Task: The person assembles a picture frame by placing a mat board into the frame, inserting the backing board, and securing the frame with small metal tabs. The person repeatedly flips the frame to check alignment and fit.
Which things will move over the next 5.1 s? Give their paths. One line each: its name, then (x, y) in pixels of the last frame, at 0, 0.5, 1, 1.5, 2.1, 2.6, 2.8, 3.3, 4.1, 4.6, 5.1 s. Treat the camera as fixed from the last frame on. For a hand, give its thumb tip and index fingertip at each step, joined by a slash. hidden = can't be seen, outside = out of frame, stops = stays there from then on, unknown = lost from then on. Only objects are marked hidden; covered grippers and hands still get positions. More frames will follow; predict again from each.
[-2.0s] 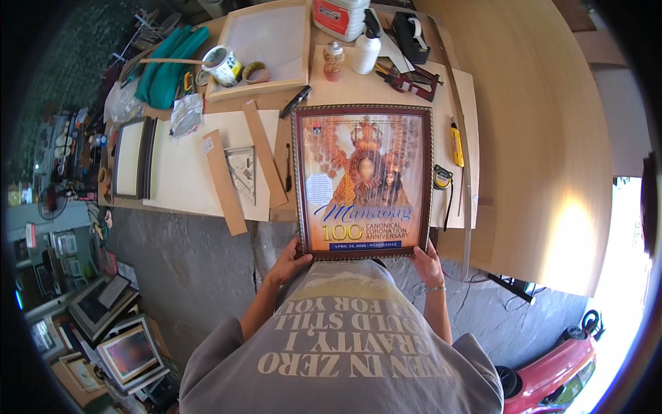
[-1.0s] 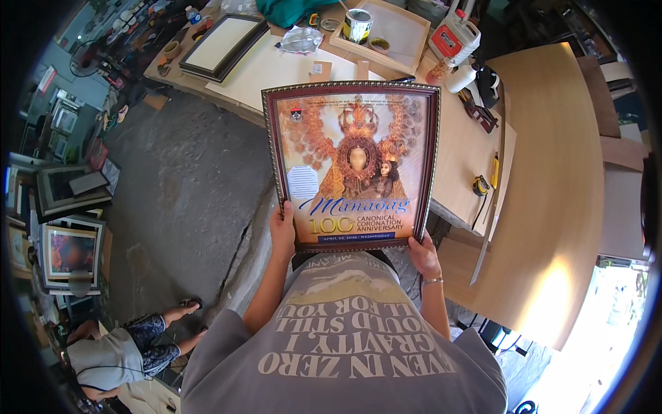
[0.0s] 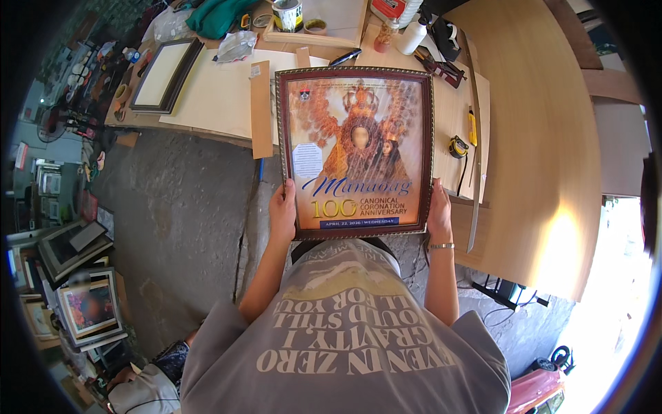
ornate picture frame with poster: (357, 153) (404, 111) (428, 85) (425, 61) (432, 55) (409, 99) (400, 106) stops
left hand: (288, 180)/(301, 182) (326, 125)/(341, 127) (367, 71)/(378, 81) (352, 45)/(368, 51) (335, 41)/(353, 41) (364, 68)/(356, 66) (361, 79)/(350, 79) (363, 81)/(352, 79) (359, 80)/(351, 80) (356, 102)/(343, 98) (355, 104)/(345, 101)
right hand: (440, 179)/(424, 176) (472, 140)/(459, 140) (486, 126)/(474, 125) (486, 106)/(476, 105) (500, 109)/(486, 99) (460, 109)/(457, 107) (447, 112)/(449, 110) (444, 113)/(449, 109) (445, 107)/(449, 102) (442, 129)/(450, 130) (442, 132)/(449, 136)

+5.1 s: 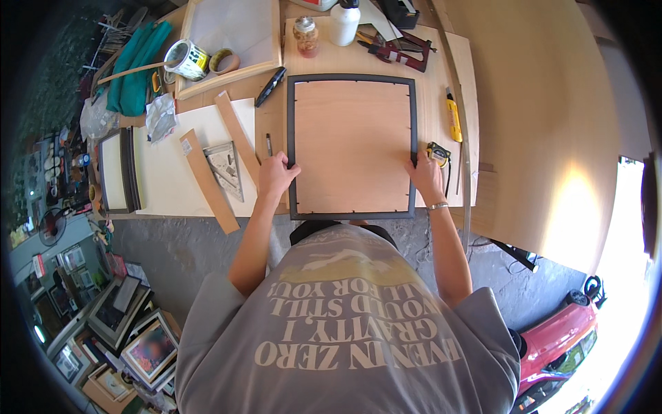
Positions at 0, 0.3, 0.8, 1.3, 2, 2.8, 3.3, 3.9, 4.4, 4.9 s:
ornate picture frame with poster: (353, 145) (347, 153) (350, 148) (352, 152) (343, 146) (345, 151) (349, 147) (378, 138) (371, 141) (349, 138)
left hand: (298, 167)/(286, 166) (293, 174)/(283, 174) (300, 207)/(286, 207) (296, 207)/(288, 208) (308, 215)/(306, 201) (320, 216)/(313, 205) (349, 216)/(348, 203) (366, 209)/(364, 202) (360, 193)/(349, 178) (298, 102)/(282, 101)
right hand: (410, 162)/(420, 161) (406, 165)/(413, 165) (403, 196)/(416, 187) (410, 199)/(416, 190) (387, 213)/(386, 203) (388, 208)/(391, 201) (398, 124)/(409, 116) (414, 108)/(420, 99) (409, 95)/(415, 90) (405, 92)/(413, 90)

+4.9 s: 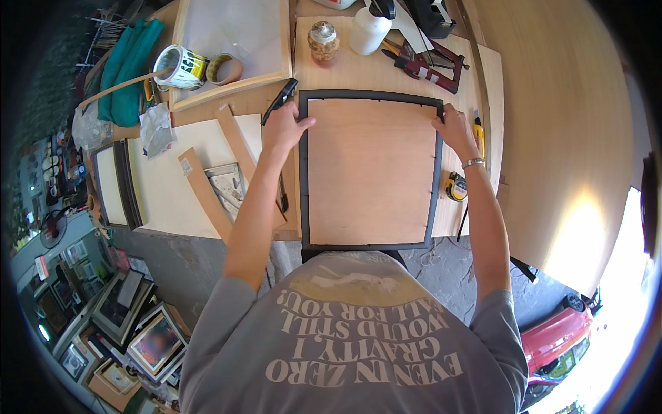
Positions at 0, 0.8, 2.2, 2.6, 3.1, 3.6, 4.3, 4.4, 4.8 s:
brown plywood backing board: (370, 169) (370, 169) (370, 169) (370, 169) (370, 169) (370, 169) (373, 183) (374, 186) (290, 177)
left hand: (314, 124)/(295, 121) (304, 118)/(293, 116) (331, 97)/(325, 93) (315, 230)/(297, 218) (339, 257)/(310, 246) (341, 253)/(314, 244) (335, 259)/(310, 248) (332, 260)/(309, 249) (239, 274)/(236, 259)
right hand: (435, 118)/(443, 115) (420, 104)/(416, 94) (382, 99)/(381, 92) (433, 226)/(437, 220) (415, 256)/(426, 245) (421, 242)/(423, 240) (422, 253)/(420, 251) (423, 257)/(421, 254) (391, 268)/(389, 263)

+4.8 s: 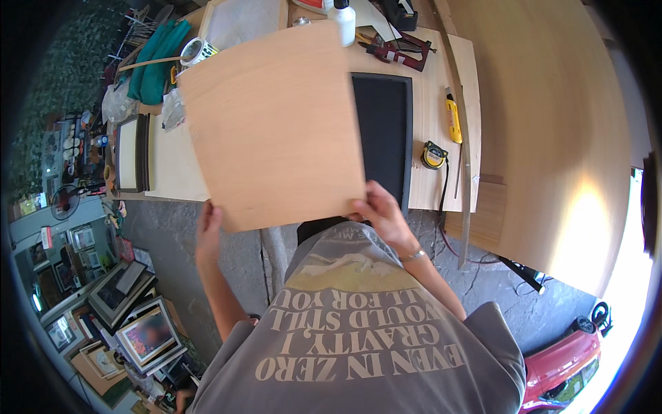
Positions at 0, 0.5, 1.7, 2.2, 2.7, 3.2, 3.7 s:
ornate picture frame with poster: (374, 145) (374, 145) (353, 149) (351, 148) (352, 150) stops
brown plywood backing board: (275, 129) (209, 169) (212, 144) stops
left hand: (216, 206)/(218, 197) (182, 210)/(187, 206) (305, 148)/(304, 109) (308, 148)/(307, 110) (306, 152)/(306, 115) stops
right hand: (354, 201)/(352, 196) (316, 180)/(319, 175) (405, 206)/(412, 204) (403, 198)/(406, 201) stops

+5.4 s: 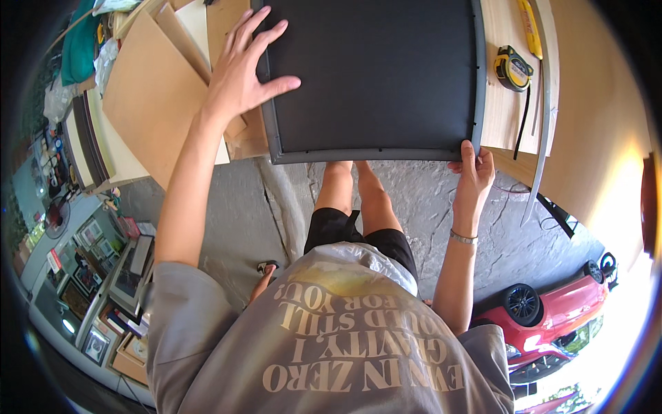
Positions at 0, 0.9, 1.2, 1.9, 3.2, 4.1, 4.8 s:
ornate picture frame with poster: (372, 57) (375, 51) (375, 53) (366, 32) hidden (330, 60) (270, 220)
left hand: (298, 79)/(290, 25) (287, 166)/(297, 133) (287, 178)/(289, 143) (248, 193)/(250, 154) unknown
right hand: (466, 142)/(465, 147) (466, 166)/(468, 139) (477, 172)/(476, 146) (513, 195)/(518, 159) unknown

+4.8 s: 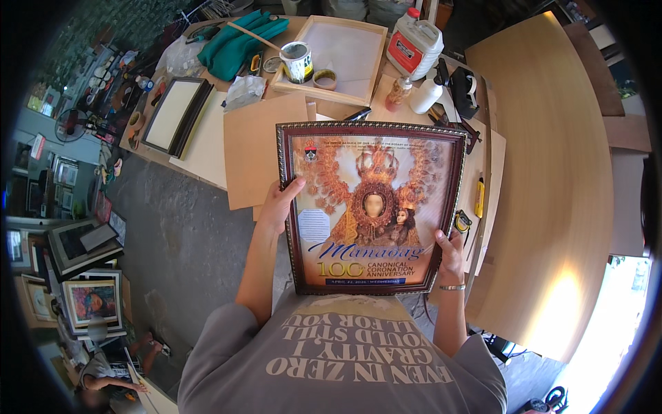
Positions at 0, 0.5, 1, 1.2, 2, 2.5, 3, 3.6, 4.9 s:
ornate picture frame with poster: (368, 209) (372, 206) (413, 221) (419, 225) (418, 212) (433, 229) (407, 213) (413, 197) (428, 167)
left hand: (303, 174)/(306, 177) (288, 167)/(307, 166) (346, 156)/(360, 161) (356, 156)/(363, 162) (323, 154)/(348, 154) (362, 179)/(362, 165) (352, 196)/(343, 164) (362, 178)/(354, 165) (369, 163)/(357, 143)
right hand: (437, 229)/(436, 222) (443, 230)/(437, 225) (469, 263)/(459, 255) (472, 266)/(463, 259) (486, 249)/(478, 240) (531, 238)/(507, 237) (471, 214)/(469, 208) (470, 212)/(472, 201) (483, 202)/(490, 189)

